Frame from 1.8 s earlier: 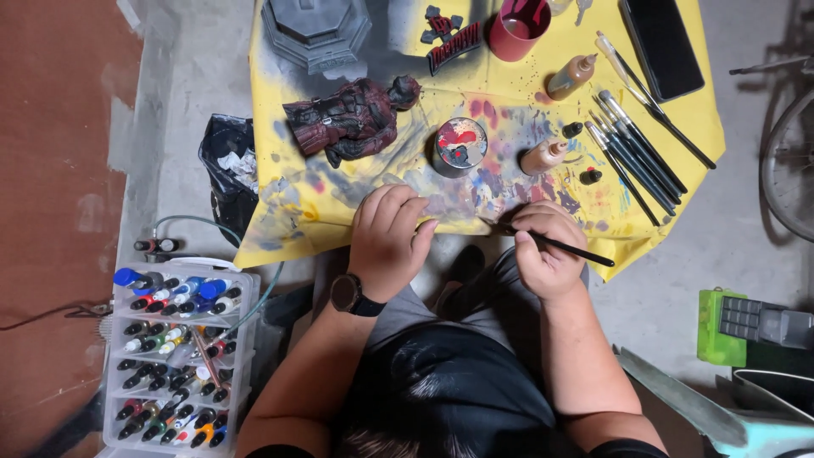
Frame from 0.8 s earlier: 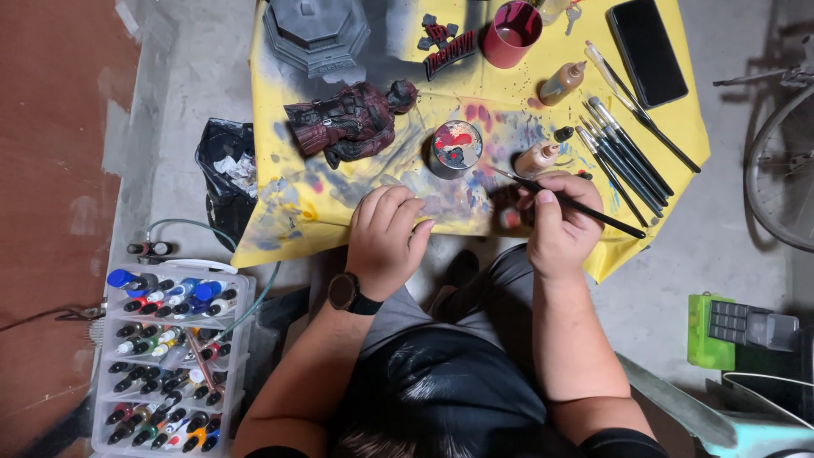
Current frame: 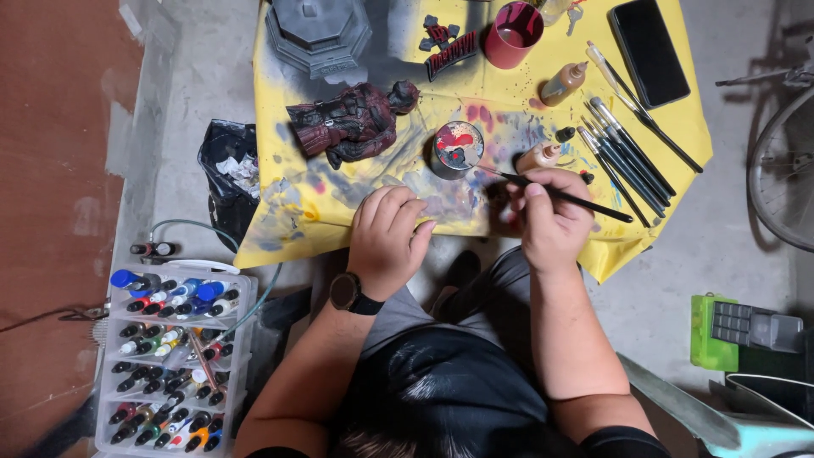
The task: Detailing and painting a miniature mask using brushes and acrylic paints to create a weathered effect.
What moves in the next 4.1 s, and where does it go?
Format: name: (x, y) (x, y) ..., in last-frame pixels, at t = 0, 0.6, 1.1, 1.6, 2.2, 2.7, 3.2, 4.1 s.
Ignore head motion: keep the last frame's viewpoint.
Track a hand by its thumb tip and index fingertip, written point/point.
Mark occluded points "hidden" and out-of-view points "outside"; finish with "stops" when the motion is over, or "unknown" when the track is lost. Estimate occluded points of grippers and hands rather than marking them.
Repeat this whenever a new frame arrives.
black fine-tipped paintbrush: (555, 192) (553, 235) (549, 243) (558, 245) (568, 247) (761, 318) (639, 205) (748, 191)
right hand: (532, 184)/(528, 182) (525, 221)/(525, 216) (521, 230)/(519, 228) (528, 230)/(526, 233) (542, 232)/(537, 231) (756, 300)/(759, 279) (632, 199)/(638, 201) (747, 184)/(773, 175)

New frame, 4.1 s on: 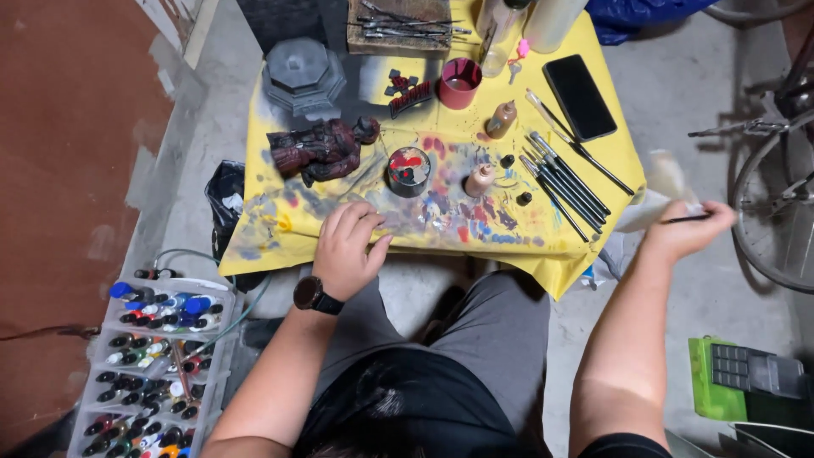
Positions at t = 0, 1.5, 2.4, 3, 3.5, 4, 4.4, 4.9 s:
black fine-tipped paintbrush: (687, 219) (493, 293) (492, 284) (470, 268) (467, 283) (474, 289) (466, 288) (482, 270)
white tissue: (661, 191) (436, 281) (409, 218) (419, 239) (415, 239) (413, 253) (407, 250) (403, 248)
left hand: (388, 235)/(382, 220) (434, 274)/(432, 262) (386, 207)/(393, 193) (383, 221)/(406, 209) (417, 241)/(418, 230) (415, 248)/(409, 247) (410, 246)/(396, 248) (402, 244)/(394, 235)
right hand: (686, 213)/(706, 204) (445, 286)/(468, 291) (474, 271)/(473, 260) (461, 262)/(457, 253) (451, 273)/(449, 266) (454, 284)/(460, 280) (448, 285)/(455, 279) (483, 274)/(484, 264)

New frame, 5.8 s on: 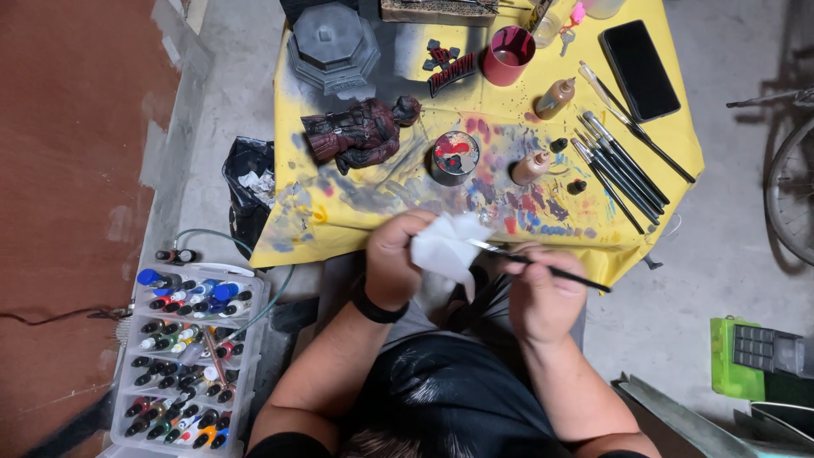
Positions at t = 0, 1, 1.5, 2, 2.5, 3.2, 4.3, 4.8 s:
black fine-tipped paintbrush: (537, 265) (529, 258) (533, 263) (582, 281) (550, 275) (509, 235) (593, 178) (591, 172)
white tissue: (448, 248) (469, 249) (476, 267) (447, 257) (477, 221) (475, 194) (473, 188) (470, 189)
left hand: (448, 238)/(437, 236) (459, 246)/(461, 232) (462, 256)/(458, 246) (430, 243)/(420, 243) (462, 211)/(467, 215) (470, 219)/(479, 198) (479, 221)/(475, 187) (447, 185)/(437, 166)
right hand: (532, 266)/(534, 258) (519, 257)/(521, 249) (528, 265)/(522, 260) (577, 280)/(571, 268) (502, 282)/(522, 268) (485, 241)/(486, 224) (525, 181)/(567, 163) (525, 174)/(571, 155)

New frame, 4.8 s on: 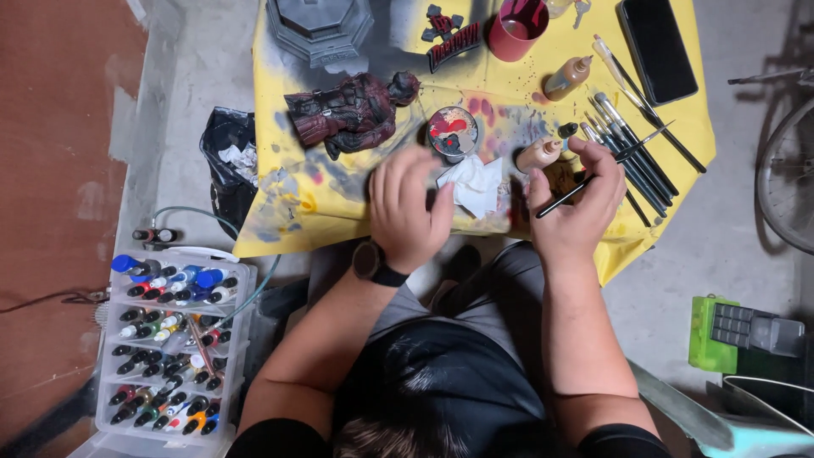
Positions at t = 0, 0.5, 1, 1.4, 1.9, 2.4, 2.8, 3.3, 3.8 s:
black fine-tipped paintbrush: (604, 169) (594, 162) (521, 199) (514, 199) stops
round paint-smeared palette tin: (452, 134) (452, 134) (449, 144) (460, 153) (465, 152) (461, 149) (458, 147) (454, 144) (447, 139)
left hand: (450, 182)/(439, 160) (454, 165)/(424, 92) (449, 164)/(443, 114) (447, 161)/(472, 132) (458, 161)/(479, 142) (458, 164)/(482, 148) (469, 160)/(488, 149) (445, 154)/(467, 127) (456, 173)/(442, 111)
right hand: (532, 168)/(585, 150) (523, 169)/(576, 149) (466, 208)/(491, 199) (466, 206)/(488, 199) (468, 207)/(485, 200) (474, 205)/(485, 198) stops

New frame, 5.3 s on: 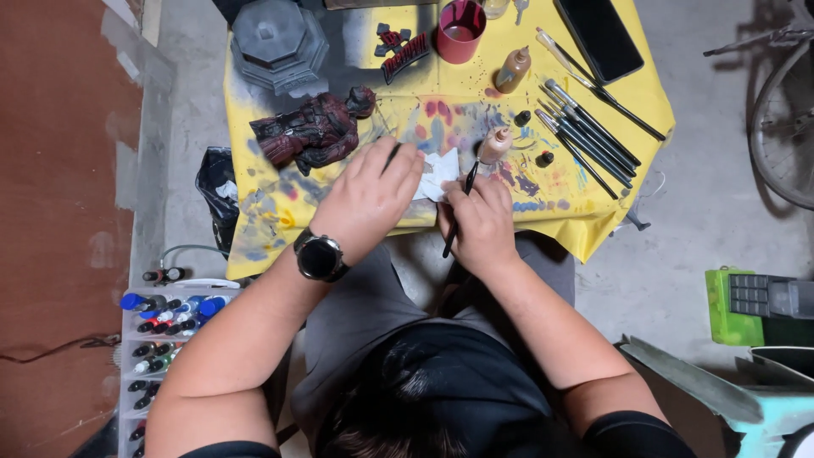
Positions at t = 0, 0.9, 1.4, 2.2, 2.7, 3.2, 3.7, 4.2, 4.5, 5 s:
black fine-tipped paintbrush: (466, 193) (540, 151) (557, 116) (493, 69) (498, 64) (516, 65) (503, 73) (496, 68) stops
white tissue: (438, 174) (419, 169) stops
round paint-smeared palette tin: (397, 159) (413, 136) (426, 118) (430, 112) stops
peach paint dropper bottle: (495, 145) (496, 145) (507, 132) (467, 105) (466, 101) (479, 101) (473, 106) stops
left hand: (408, 168)/(420, 154) (424, 162)/(395, 108) (433, 148)/(411, 90) (433, 137)/(419, 87) (419, 137)/(402, 82) (424, 189)/(411, 161) (444, 199)/(435, 182) stops
right hand: (444, 200)/(447, 196) (482, 160)/(521, 140) (499, 144)/(518, 116) (500, 96)/(476, 92) (507, 90)/(472, 86) (524, 99)/(484, 85) (492, 92)/(480, 90) (502, 83)/(480, 94) (495, 83)/(477, 92) (491, 81)/(482, 93)

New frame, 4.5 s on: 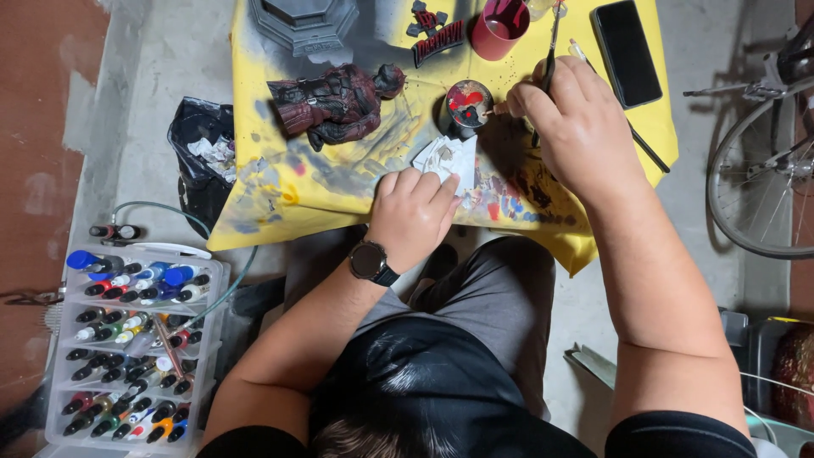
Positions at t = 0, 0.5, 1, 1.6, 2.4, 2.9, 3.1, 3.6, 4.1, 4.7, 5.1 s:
black fine-tipped paintbrush: (548, 74) (547, 73) (563, 87) (586, 138) (517, 186) (478, 173) (486, 175) (577, 204) (620, 104) (645, 182) (579, 165)
white tissue: (448, 163) (447, 162) (449, 161) (451, 162) (455, 160) (446, 157) (445, 160) (520, 172) (582, 99) (575, 99) (575, 99)
peach paint dropper bottle: (511, 106) (510, 104) (522, 111) (537, 143) stops
left hand: (457, 199)/(458, 178) (458, 199)/(457, 179) (457, 200)/(457, 178) (452, 186)/(454, 180) (452, 202)/(454, 182) (444, 205)/(452, 184) (438, 207)/(448, 190) (411, 165)/(424, 159) (420, 172)/(423, 166) (457, 150)/(442, 86) (466, 147)/(453, 63)
right hand: (543, 89)/(524, 95) (539, 86)/(528, 96) (540, 105)/(529, 88) (523, 158)/(564, 119) (473, 187)/(482, 188) (457, 172)/(466, 171) (463, 171)/(469, 176) (540, 185)/(551, 199) (611, 97)/(613, 107) (645, 169)/(625, 149) (563, 156)/(566, 151)

